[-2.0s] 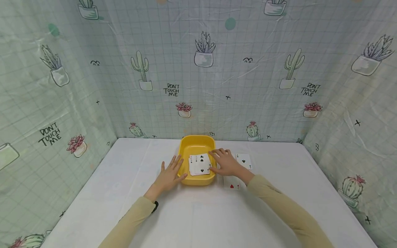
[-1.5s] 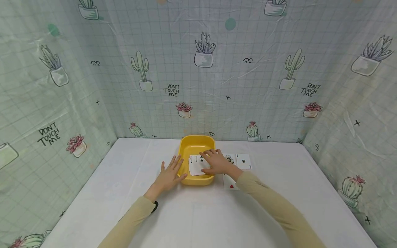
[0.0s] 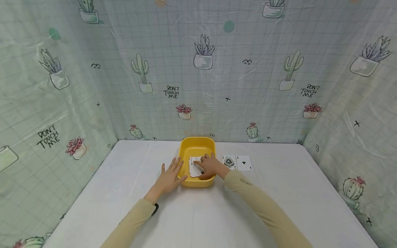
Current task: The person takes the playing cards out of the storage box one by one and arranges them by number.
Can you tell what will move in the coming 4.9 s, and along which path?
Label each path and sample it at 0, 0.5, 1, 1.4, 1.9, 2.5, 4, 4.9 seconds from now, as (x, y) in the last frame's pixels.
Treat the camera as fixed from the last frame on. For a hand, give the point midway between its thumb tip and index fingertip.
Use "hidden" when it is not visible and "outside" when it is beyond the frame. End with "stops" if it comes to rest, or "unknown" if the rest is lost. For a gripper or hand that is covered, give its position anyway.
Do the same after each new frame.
two of spades playing card: (202, 167) (201, 167) (201, 167) (201, 166) (200, 164) (208, 160) (233, 166) (247, 178)
right hand: (194, 171) (195, 171) (194, 169) (194, 167) (196, 165) (205, 160) (229, 166) (244, 178)

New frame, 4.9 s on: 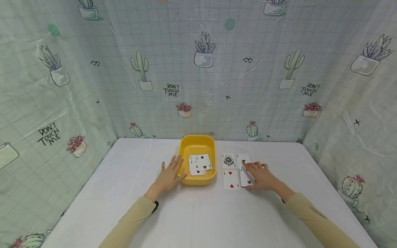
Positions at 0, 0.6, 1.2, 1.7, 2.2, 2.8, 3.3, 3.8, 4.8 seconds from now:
right hand: (243, 176) (242, 179) (242, 179) (240, 175) (236, 170) (229, 164) (223, 160) (214, 158) (201, 160)

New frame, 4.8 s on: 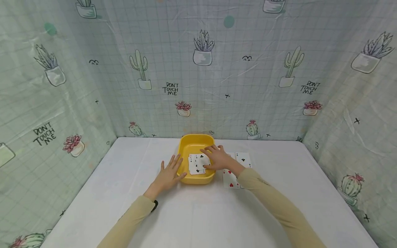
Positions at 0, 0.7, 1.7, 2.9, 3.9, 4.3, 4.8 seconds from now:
two of clubs playing card: (203, 161) (203, 161) (202, 162) (200, 162) (202, 155) (207, 153) (216, 156)
right hand: (201, 159) (197, 161) (195, 167) (194, 165) (200, 156) (204, 153) (213, 157)

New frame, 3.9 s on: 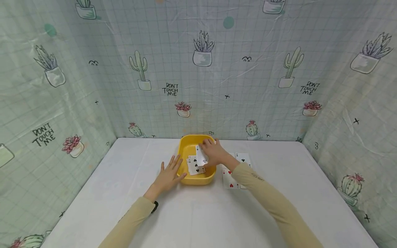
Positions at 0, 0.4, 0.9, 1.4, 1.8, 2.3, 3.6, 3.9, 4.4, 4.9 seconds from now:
two of clubs playing card: (202, 156) (207, 153) (216, 156) (228, 162) (240, 167) (249, 171) (264, 178) stops
right hand: (200, 156) (204, 154) (213, 157) (225, 162) (236, 167) (246, 172) (262, 178) (262, 178) (261, 178) (258, 176)

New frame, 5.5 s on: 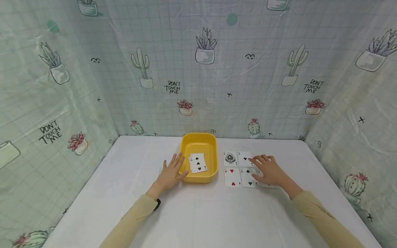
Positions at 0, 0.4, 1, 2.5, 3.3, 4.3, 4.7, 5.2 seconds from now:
right hand: (249, 168) (237, 163) (216, 158) (193, 165) stops

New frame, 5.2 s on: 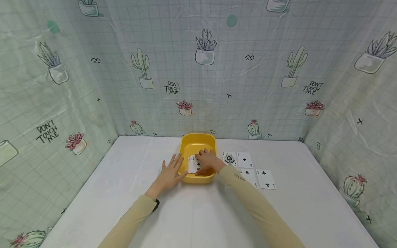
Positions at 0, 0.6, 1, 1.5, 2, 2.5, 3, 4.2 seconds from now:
three of spades playing card: (198, 163) (198, 163) (199, 161) (199, 158) (201, 158) (209, 161) (222, 167) (235, 193)
right hand: (193, 165) (193, 164) (194, 162) (195, 159) (197, 159) (205, 162) (218, 167) (228, 194)

